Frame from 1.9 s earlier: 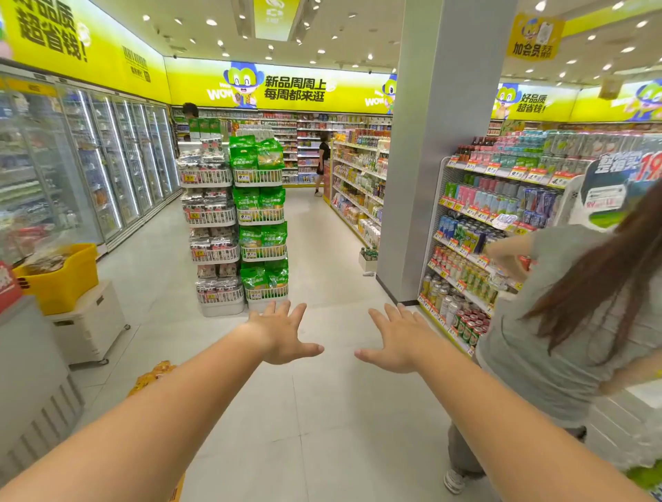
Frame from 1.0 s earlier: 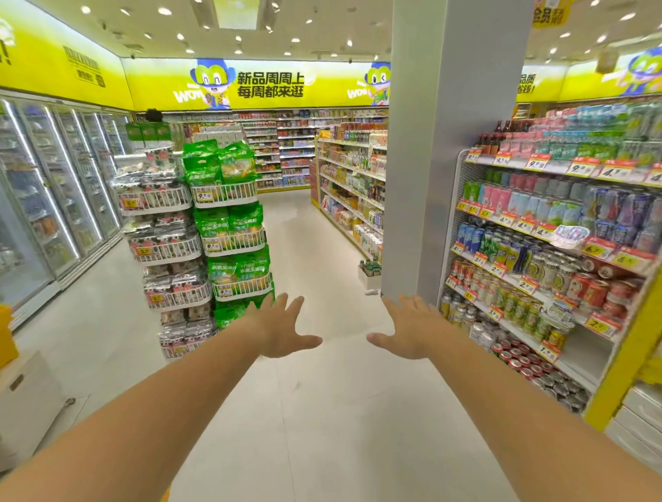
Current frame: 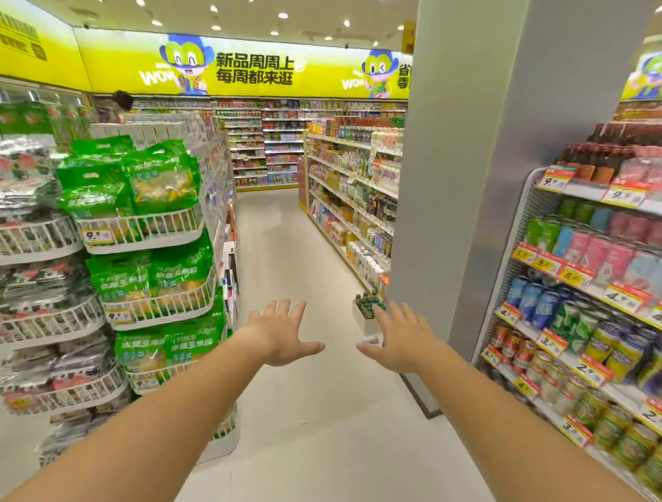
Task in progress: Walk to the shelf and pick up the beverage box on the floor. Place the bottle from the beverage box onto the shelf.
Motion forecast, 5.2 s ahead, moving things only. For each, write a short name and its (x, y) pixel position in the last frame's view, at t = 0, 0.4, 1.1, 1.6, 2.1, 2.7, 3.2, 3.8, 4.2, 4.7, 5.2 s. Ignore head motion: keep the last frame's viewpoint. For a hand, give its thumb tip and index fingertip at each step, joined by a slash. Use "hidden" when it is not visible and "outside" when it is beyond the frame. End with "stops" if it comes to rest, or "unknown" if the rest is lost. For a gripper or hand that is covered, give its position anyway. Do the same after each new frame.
green-capped Starbucks coffee bottle: hidden hidden hidden (366, 305) (366, 305) (366, 305) (366, 305) (367, 303) (373, 283) (387, 238) (413, 226)
green-capped Starbucks coffee bottle: hidden hidden hidden (370, 321) (370, 321) (370, 321) (370, 321) (370, 319) (378, 292) (392, 244) (417, 230)
left hand: (323, 343)/(303, 297) (323, 278)/(311, 253) (322, 224)/(317, 211) (345, 218)/(347, 208) (361, 223)/(368, 216) (360, 266)/(370, 262) (363, 298)/(371, 294) (363, 303)/(368, 300) (370, 282)/(376, 279) (384, 239)/(388, 235) (412, 224)/(414, 223)
right hand: (359, 341)/(376, 301) (347, 275)/(360, 255) (340, 225)/(351, 217) (358, 223)/(370, 220) (368, 229)/(382, 229) (364, 273)/(376, 275) (363, 309)/(373, 311) (365, 313)/(371, 313) (374, 288)/(378, 286) (389, 241)/(390, 239) (413, 227)/(419, 224)

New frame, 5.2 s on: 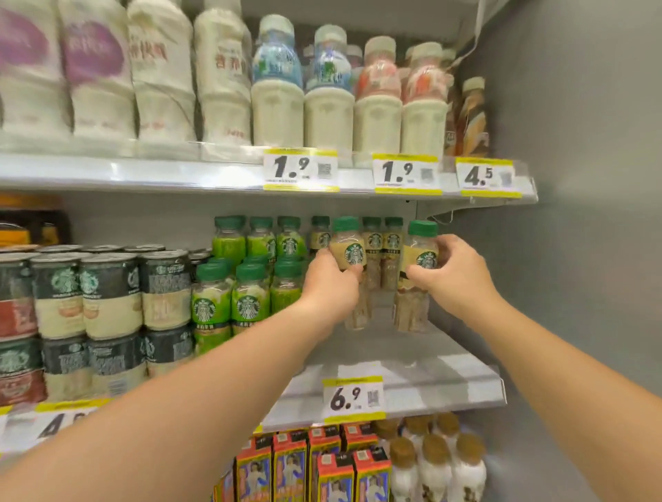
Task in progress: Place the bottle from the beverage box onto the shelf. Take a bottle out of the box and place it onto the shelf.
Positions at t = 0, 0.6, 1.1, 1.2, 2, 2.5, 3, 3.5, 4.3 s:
green-capped Starbucks coffee bottle: (351, 272) (331, 244) (325, 249) stops
green-capped Starbucks coffee bottle: (416, 275) (360, 248) (351, 255) (347, 253) (344, 250) (344, 239) stops
left hand: (356, 262)/(347, 257) (336, 245)/(331, 235) (337, 276)/(318, 255) (335, 275)/(318, 261) (333, 273)/(321, 264) (355, 305)/(341, 271) (362, 387)/(343, 325) outside outside
right hand: (408, 266)/(421, 241) (356, 240)/(364, 230) (348, 273)/(352, 269) (343, 276)/(349, 270) (338, 271)/(351, 262) (348, 290)/(359, 259) (392, 368)/(409, 318) outside outside

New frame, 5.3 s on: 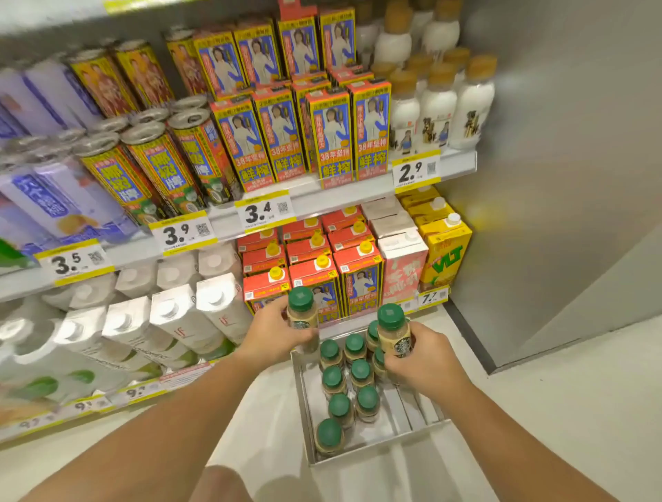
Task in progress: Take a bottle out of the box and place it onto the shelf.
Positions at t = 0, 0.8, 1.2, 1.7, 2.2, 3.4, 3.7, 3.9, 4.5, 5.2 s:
green-capped Starbucks coffee bottle: (303, 321) outside outside outside outside outside outside stops
green-capped Starbucks coffee bottle: (395, 340) hidden outside outside outside outside outside outside outside outside
left hand: (315, 333)/(310, 311) outside outside outside outside outside outside outside outside (309, 362)/(290, 324)
right hand: (387, 355)/(396, 348) outside outside outside outside outside outside outside outside (373, 348)/(391, 320)

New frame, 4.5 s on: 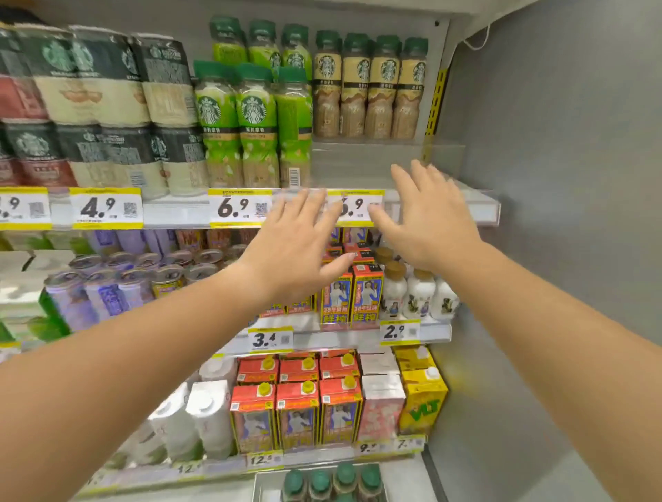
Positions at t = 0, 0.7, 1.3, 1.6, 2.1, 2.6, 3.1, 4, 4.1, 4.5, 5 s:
green-capped Starbucks coffee bottle: hidden outside outside outside outside (283, 407) (349, 141) (336, 93) (336, 97) (336, 137) (342, 132)
green-capped Starbucks coffee bottle: hidden outside outside outside outside (329, 397) (410, 150) (438, 98) (438, 100) (435, 105) (435, 106)
left hand: (352, 253)/(333, 202) outside/(254, 481) outside outside outside (299, 413)/(303, 391) (366, 138)/(355, 131) (340, 82)/(318, 75) (337, 85)/(316, 74) (334, 124)/(311, 103) (346, 149)/(320, 104)
right hand: (373, 204)/(396, 165) outside outside outside outside (321, 396)/(332, 371) (391, 126)/(406, 128) (430, 84)/(439, 78) (429, 92)/(438, 87) (424, 112)/(434, 104) (425, 119)/(436, 106)

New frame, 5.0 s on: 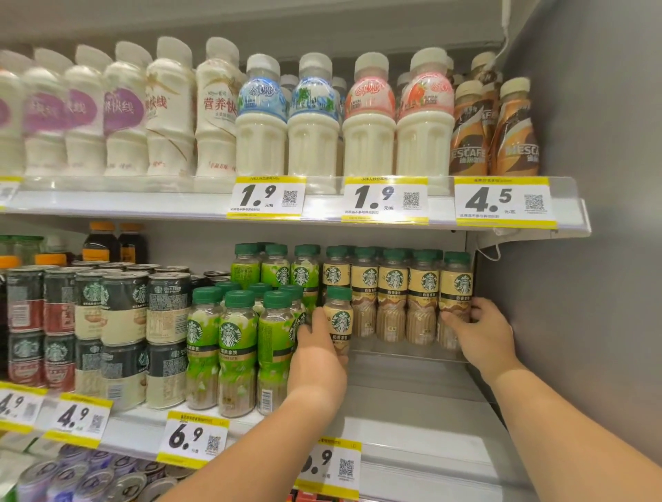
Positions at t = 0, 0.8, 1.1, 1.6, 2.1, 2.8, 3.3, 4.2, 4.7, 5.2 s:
green-capped Starbucks coffee bottle: (337, 331) (329, 331) (333, 330) (326, 332) (317, 323) stops
left hand: (342, 350)/(317, 302) (313, 375)/(311, 349) (320, 370)/(318, 349) (317, 374)/(309, 350) (365, 392)/(342, 345) outside outside outside outside outside
right hand: (444, 313)/(459, 298) (443, 320)/(455, 314) (445, 318)/(461, 314) (435, 320)/(456, 314) (406, 343)/(443, 308) outside outside outside outside outside

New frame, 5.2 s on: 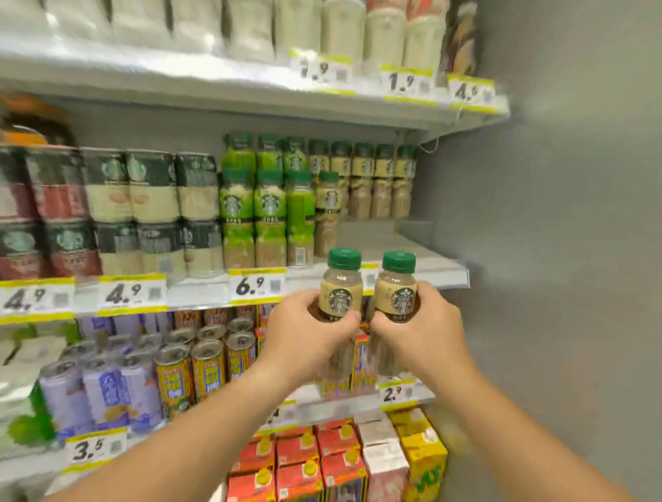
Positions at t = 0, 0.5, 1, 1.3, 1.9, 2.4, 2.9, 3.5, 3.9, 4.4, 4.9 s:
green-capped Starbucks coffee bottle: (339, 314) (379, 164) (380, 182) (376, 185) (368, 186) (369, 185) (362, 177) (362, 177) hidden hidden hidden
green-capped Starbucks coffee bottle: (394, 314) (421, 169) (397, 191) (398, 191) (382, 193) (384, 191) (387, 176) (387, 176) hidden hidden hidden
left hand: (358, 313)/(345, 315) (385, 167)/(358, 162) (381, 186)/(366, 190) (374, 219)/(342, 195) (361, 219)/(346, 209) (369, 217)/(353, 213) (381, 236)/(359, 210) (346, 374)/(329, 322) outside outside outside
right hand: (373, 313)/(395, 305) (404, 168)/(417, 164) (384, 189)/(393, 185) (393, 217)/(393, 212) (374, 218)/(382, 211) (376, 218)/(382, 208) (378, 222)/(391, 199) (381, 354)/(402, 313) outside outside outside

